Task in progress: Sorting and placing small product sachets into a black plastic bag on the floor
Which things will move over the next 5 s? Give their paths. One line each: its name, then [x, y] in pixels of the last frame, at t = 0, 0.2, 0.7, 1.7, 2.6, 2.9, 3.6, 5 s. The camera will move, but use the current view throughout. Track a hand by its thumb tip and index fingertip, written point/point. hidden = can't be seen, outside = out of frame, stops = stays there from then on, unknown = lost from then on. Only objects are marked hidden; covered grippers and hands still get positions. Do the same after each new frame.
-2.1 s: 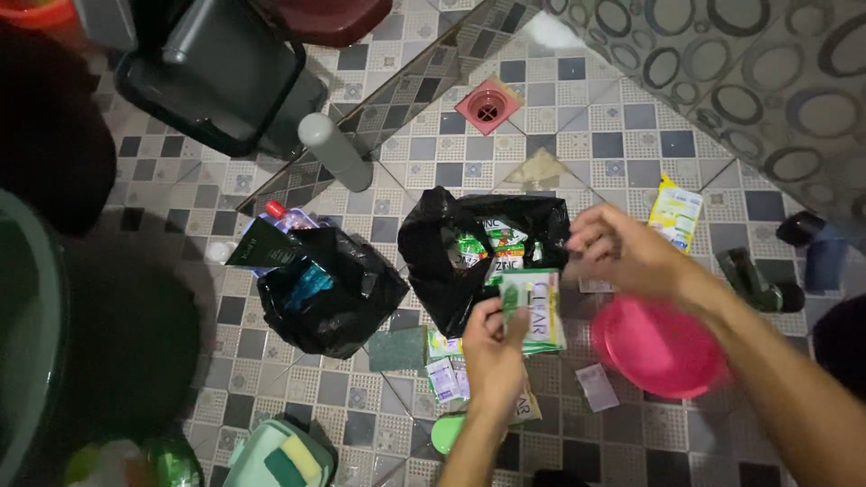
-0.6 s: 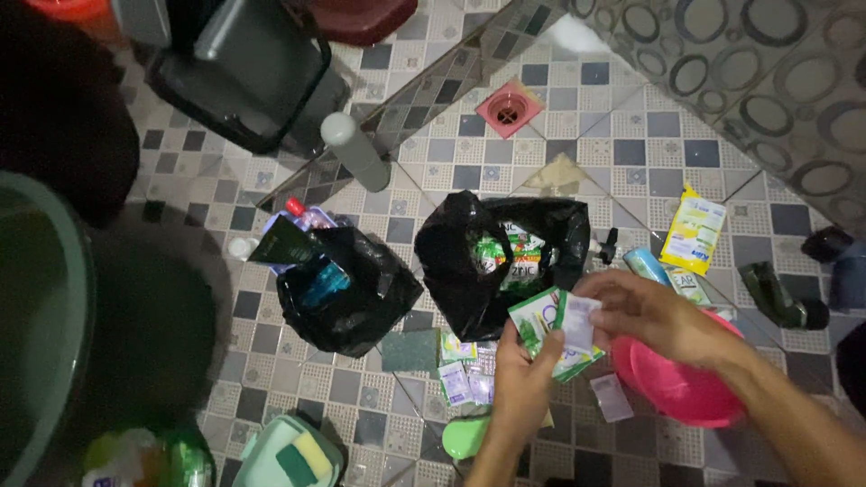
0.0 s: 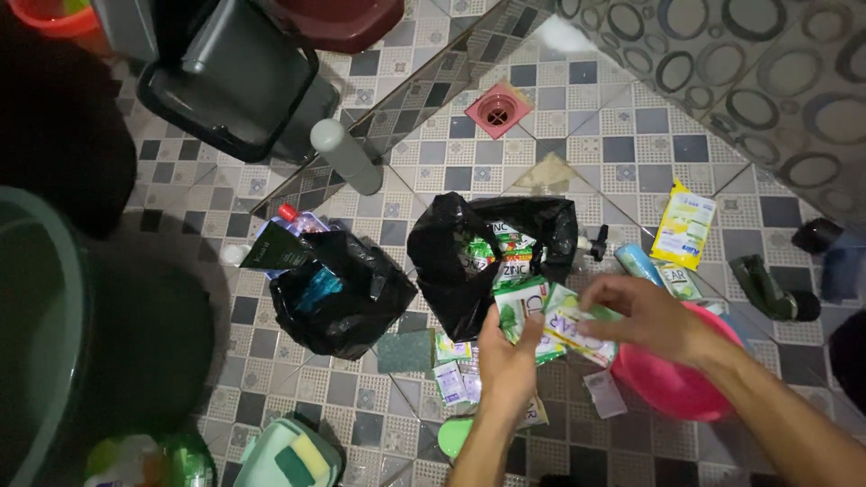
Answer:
stack of green Clear sachets: [528, 319] [529, 319] [556, 342] [531, 322] [538, 305] [495, 315] [424, 351] [461, 377]
yellow-green Clear sachet: [579, 325] [575, 314] [574, 360] hidden hidden hidden hidden hidden
green-white Clear sachet: [678, 281] [678, 281] [678, 281] [539, 308] hidden hidden hidden hidden
yellow-edged Clear sachet: [533, 411] [533, 411] [533, 411] [533, 411] [533, 411] [533, 411] [527, 400] [519, 366]
left hand: [541, 316]/[532, 299] [524, 312]/[523, 297] [542, 329]/[557, 315] [523, 316]/[513, 293] [499, 286]/[524, 279] [493, 297]/[501, 287] [413, 321]/[442, 322] [458, 355]/[471, 354]
right hand: [584, 331]/[586, 320] [589, 320]/[590, 302] [566, 332]/[572, 296] [560, 296]/[554, 305] [559, 294]/[552, 274] [510, 322]/[506, 266] [544, 410]/[521, 385] [535, 372]/[536, 351]

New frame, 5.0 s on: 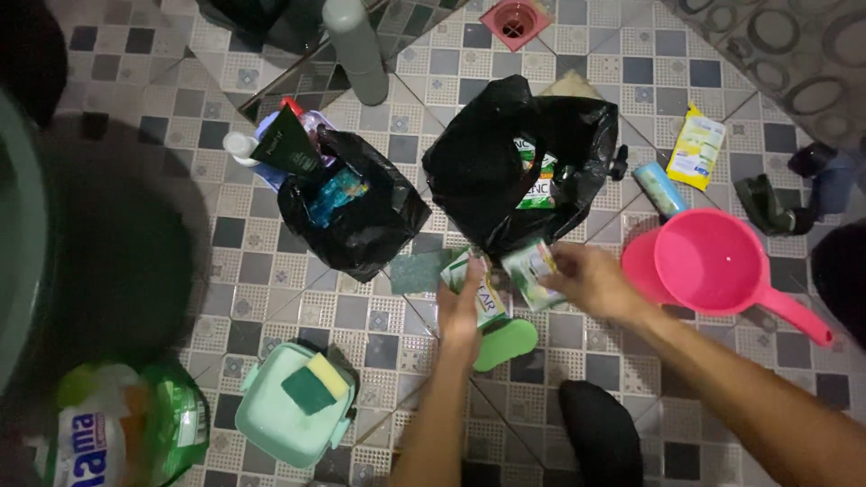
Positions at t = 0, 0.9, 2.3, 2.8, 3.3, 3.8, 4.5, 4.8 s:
stack of green Clear sachets: [475, 287] [503, 313] [499, 280] [461, 292] [537, 296] [546, 305] [541, 298] [555, 301]
left hand: [474, 265]/[483, 266] [518, 280]/[511, 276] [491, 254]/[502, 250] [468, 269]/[469, 270] [551, 280]/[536, 273] [546, 284]/[543, 279] [547, 282]/[540, 266] [561, 293]/[556, 270]
right hand: [543, 282]/[542, 264] [595, 318]/[596, 297] [554, 258]/[567, 254] [552, 265]/[554, 261] [590, 287]/[575, 282] [586, 298]/[586, 300] [602, 274]/[583, 271] [593, 297]/[575, 277]

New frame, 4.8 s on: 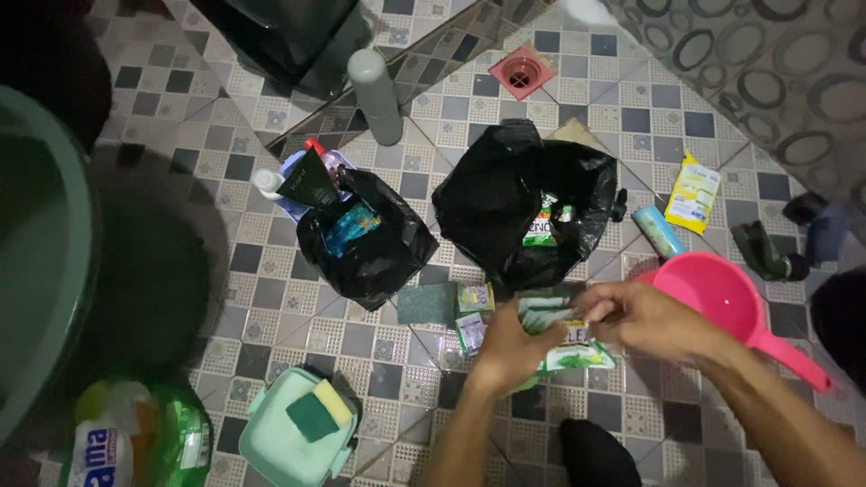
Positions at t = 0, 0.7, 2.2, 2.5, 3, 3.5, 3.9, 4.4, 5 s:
stack of green Clear sachets: [558, 338] [526, 308] [429, 307] [499, 319] [511, 303] [501, 298] [543, 298] [483, 279] [420, 286]
white and purple backed sachet: [470, 333] [470, 333] [493, 316] [540, 303] [534, 279] hidden hidden hidden hidden
left hand: [563, 330]/[560, 308] [540, 297]/[533, 279] [431, 279]/[437, 283] [516, 305]/[509, 292] [526, 297]/[501, 265] [478, 275]/[498, 260] [535, 313]/[514, 273] [476, 286]/[489, 252] [414, 290]/[406, 275]
right hand: [595, 338]/[579, 317] [564, 303]/[557, 300] [500, 312]/[499, 306] [558, 297]/[555, 279] [554, 297]/[544, 285] [533, 309]/[522, 302] [560, 318]/[562, 277] [494, 294]/[511, 264] [493, 360]/[481, 318]

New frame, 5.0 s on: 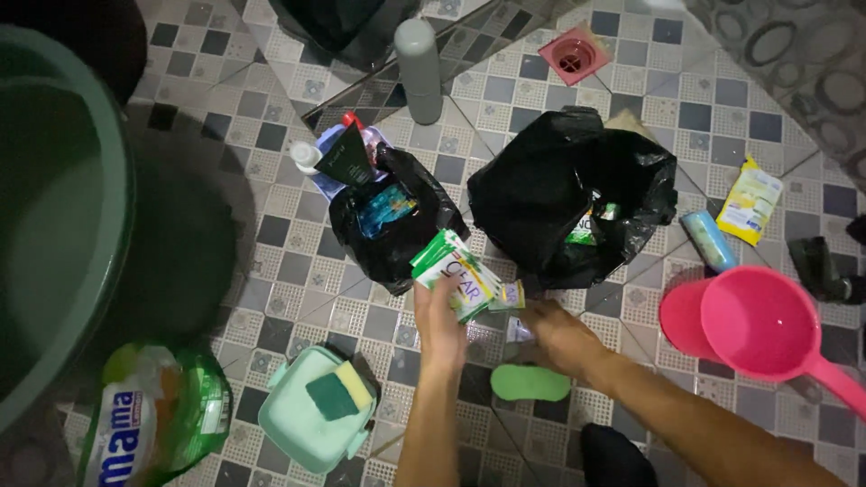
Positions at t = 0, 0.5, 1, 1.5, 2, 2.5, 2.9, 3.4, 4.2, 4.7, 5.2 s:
stack of green Clear sachets: [456, 275] [502, 287] [547, 292] [548, 293] [576, 285] [588, 306] [591, 331] [608, 340] [582, 315] [618, 326] [618, 326]
black plastic bag with Zinc sachets: [572, 196] [572, 196] [572, 196] [572, 196] [572, 196] [572, 196] [572, 196] [572, 196] [572, 196] [572, 196] [597, 171]
yellow-white Clear sachet: [521, 329] [587, 310] [610, 273] [613, 298] [604, 276] hidden hidden hidden hidden hidden hidden
left hand: [450, 278]/[442, 262] [506, 281]/[496, 268] [528, 288]/[528, 272] [531, 295]/[511, 285] [553, 295]/[529, 275] [579, 314]/[565, 275] [544, 308]/[530, 280] [606, 333]/[586, 289] [546, 294]/[538, 273] [581, 224]/[568, 196] [627, 227]/[618, 204]
right hand: [522, 354]/[511, 310] [581, 292]/[569, 258] [613, 288]/[640, 258] [616, 290]/[619, 259] [610, 292]/[624, 279] [587, 331]/[578, 280] [606, 352]/[601, 314] [601, 352]/[600, 310] [591, 324]/[592, 305] [615, 307]/[626, 270] [683, 200]/[678, 182]

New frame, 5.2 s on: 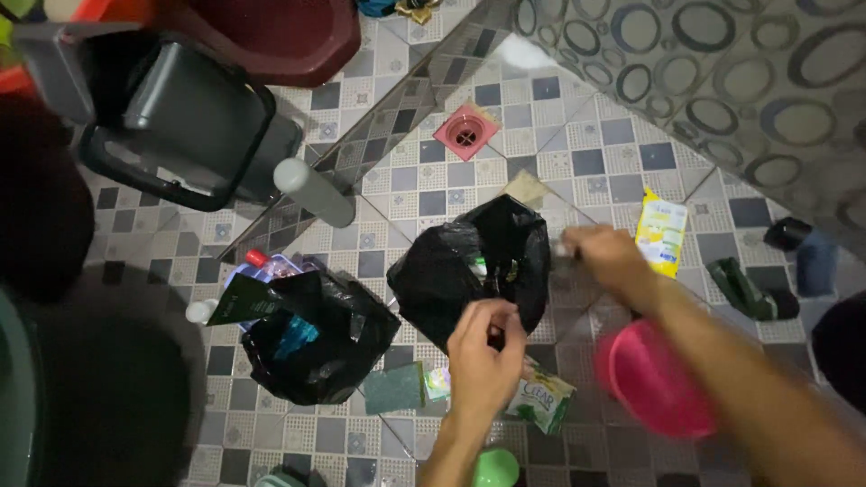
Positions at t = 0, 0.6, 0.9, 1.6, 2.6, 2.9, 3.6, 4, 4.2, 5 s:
clear spray bottle with black nozzle: [563, 249] [559, 296] [596, 282] [626, 258] [618, 275] [610, 279] [624, 282] [629, 272] [624, 273] [592, 298]
left hand: [512, 317]/[498, 297] [565, 301]/[562, 289] [589, 282]/[595, 275] [594, 229]/[620, 255] [597, 245]/[615, 284] [601, 246]/[615, 281] [608, 263]/[615, 294] [640, 277]/[630, 287] [633, 282]/[625, 274] [587, 309]/[571, 285]
right hand: [582, 256]/[572, 241] [639, 340]/[636, 335] [627, 301]/[605, 265] [644, 276]/[643, 254] [643, 293]/[621, 252] [652, 279]/[629, 255] [644, 307]/[621, 263] [646, 290]/[627, 249] [651, 290]/[633, 245] [612, 306]/[596, 282]

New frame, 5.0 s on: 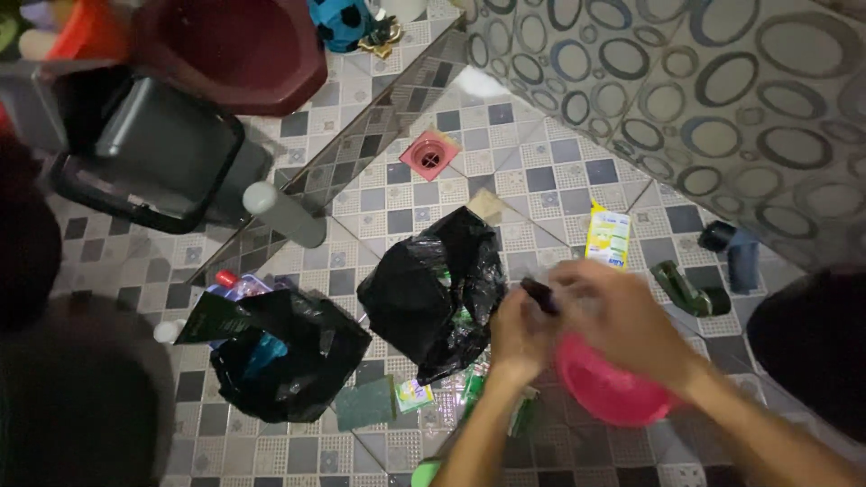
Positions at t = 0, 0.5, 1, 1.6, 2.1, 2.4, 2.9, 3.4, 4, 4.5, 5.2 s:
clear spray bottle with black nozzle: [547, 299] [532, 325] [515, 297] [609, 231] [572, 246] hidden hidden hidden hidden hidden hidden
light blue bottle: [586, 295] [586, 295] [586, 295] [586, 295] [586, 295] [586, 295] [586, 295] [575, 287] [541, 333] [508, 335] [542, 300]
left hand: [548, 312]/[533, 289] [519, 300]/[543, 314] [530, 310]/[530, 303] [496, 307]/[482, 274] [384, 306]/[371, 276] [356, 327]/[343, 290] [379, 336]/[366, 291] [390, 314]/[381, 290] [541, 367]/[515, 306] [505, 326]/[530, 326] [525, 282]/[558, 294]
right hand: [555, 303]/[545, 283] [575, 352]/[568, 348] [592, 355]/[614, 364] [613, 248]/[634, 210] [567, 259]/[577, 223] [456, 325]/[444, 300] [390, 291]/[391, 293] [589, 305]/[595, 284] [544, 325]/[548, 316] [598, 350]/[611, 356] [585, 361]/[581, 359]

